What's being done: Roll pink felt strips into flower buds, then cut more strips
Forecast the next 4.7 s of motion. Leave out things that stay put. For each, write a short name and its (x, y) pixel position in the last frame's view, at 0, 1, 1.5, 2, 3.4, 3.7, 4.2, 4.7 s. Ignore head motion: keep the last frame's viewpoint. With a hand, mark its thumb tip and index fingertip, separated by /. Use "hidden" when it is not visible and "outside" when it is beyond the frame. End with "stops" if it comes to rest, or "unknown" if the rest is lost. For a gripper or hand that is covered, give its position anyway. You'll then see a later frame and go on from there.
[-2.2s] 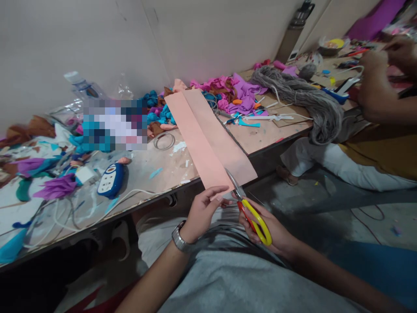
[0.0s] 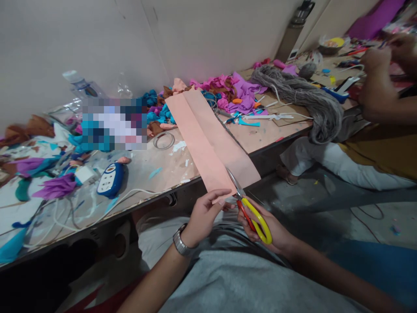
left hand: (228, 199)/(231, 192) (218, 186)/(223, 179) (217, 187)/(223, 180) (218, 188)/(224, 181) (220, 190)/(225, 183) stops
right hand: (242, 207)/(240, 208) (242, 208)/(238, 204) (241, 207)/(235, 202) (242, 209)/(236, 204) (239, 207)/(237, 206) (238, 206)/(234, 202) (237, 206)/(232, 200) (241, 208)/(240, 210)

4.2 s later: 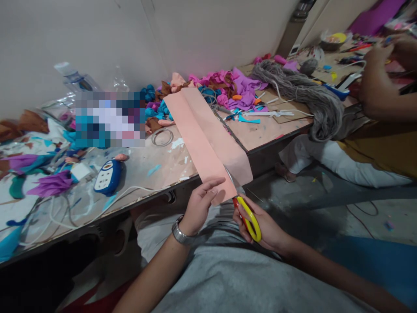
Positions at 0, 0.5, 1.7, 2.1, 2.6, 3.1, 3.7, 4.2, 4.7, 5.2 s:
left hand: (219, 187)/(224, 181) (219, 188)/(225, 182) (218, 192)/(224, 186) (218, 197)/(226, 191) (219, 199)/(226, 194) (220, 201)/(227, 195) (221, 201)/(228, 196) (211, 194)/(216, 185) (211, 179)/(218, 173) (207, 179)/(216, 174)
right hand: (237, 203)/(231, 198) (241, 205)/(239, 207) (243, 206)/(242, 212) (241, 206)/(237, 201) (240, 205)/(235, 200) (239, 205)/(234, 199) (239, 206)/(233, 197) (238, 206)/(234, 201) (236, 207)/(234, 201) (240, 207)/(236, 203)

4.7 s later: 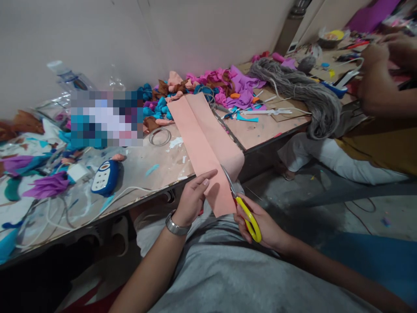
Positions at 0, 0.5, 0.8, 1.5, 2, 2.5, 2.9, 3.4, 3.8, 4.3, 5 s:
pink felt sheet: (207, 150) (207, 150) (207, 149) (214, 148) (219, 145) (219, 145) (213, 148) stops
left hand: (209, 178)/(216, 172) (205, 179)/(214, 173) (206, 180)/(214, 174) (209, 181)/(213, 174) (211, 179)/(215, 174) (215, 185)/(218, 178) (216, 187)/(219, 179) (215, 188)/(219, 179) stops
right hand: (234, 207)/(233, 200) (238, 206)/(235, 202) (239, 206)/(237, 205) (238, 205)/(231, 199) (244, 199)/(232, 195) (245, 199)/(233, 194) (237, 202)/(230, 199) (238, 204)/(231, 197) (237, 204)/(231, 197) (237, 204)/(231, 199) (234, 205)/(231, 200)

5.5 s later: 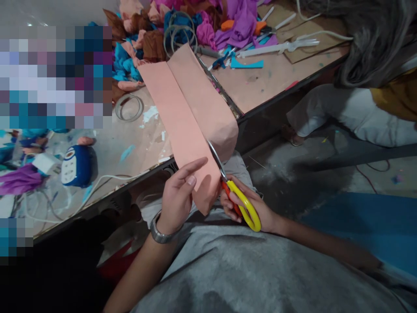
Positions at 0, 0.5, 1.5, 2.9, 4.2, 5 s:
pink felt sheet: (191, 123) (193, 121) (196, 128) (195, 130) (202, 132) (201, 134)
left hand: (196, 174)/(203, 160) (198, 181)/(206, 168) (187, 172)/(198, 160) (191, 175)/(199, 159) (201, 197)/(207, 177) (191, 182)/(199, 163)
right hand: (229, 193)/(223, 184) (228, 190)/(224, 185) (225, 190)/(221, 184) (221, 193)/(220, 182) (226, 193)/(221, 180) (224, 193)/(221, 182)

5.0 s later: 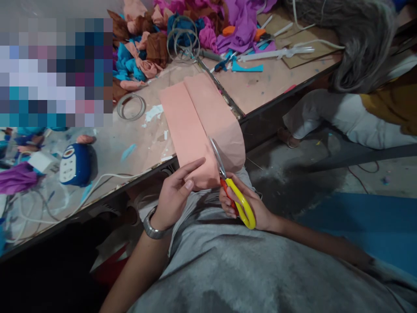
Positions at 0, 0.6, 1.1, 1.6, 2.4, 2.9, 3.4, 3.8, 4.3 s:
pink felt sheet: (204, 133) (203, 134) (203, 134) (203, 135) (206, 142) stops
left hand: (195, 179)/(201, 161) (194, 180)/(201, 162) (194, 180)/(201, 162) (196, 187)/(203, 167) (192, 190)/(199, 166) (193, 183)/(203, 162) (193, 183)/(203, 162) (194, 185)/(204, 163) (194, 187)/(205, 165)

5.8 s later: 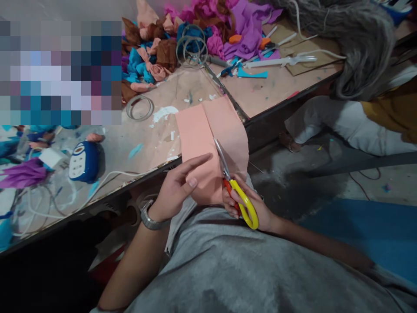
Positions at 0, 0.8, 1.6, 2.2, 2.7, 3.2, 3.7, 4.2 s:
left hand: (198, 178)/(207, 157) (200, 182)/(207, 162) (202, 184)/(208, 163) (201, 185)/(207, 164) (205, 187)/(209, 164) stops
right hand: (230, 191)/(224, 180) (233, 193)/(225, 190) (226, 193)/(223, 187) (224, 195)/(221, 183) (226, 194)/(222, 186) (225, 193)/(221, 185) stops

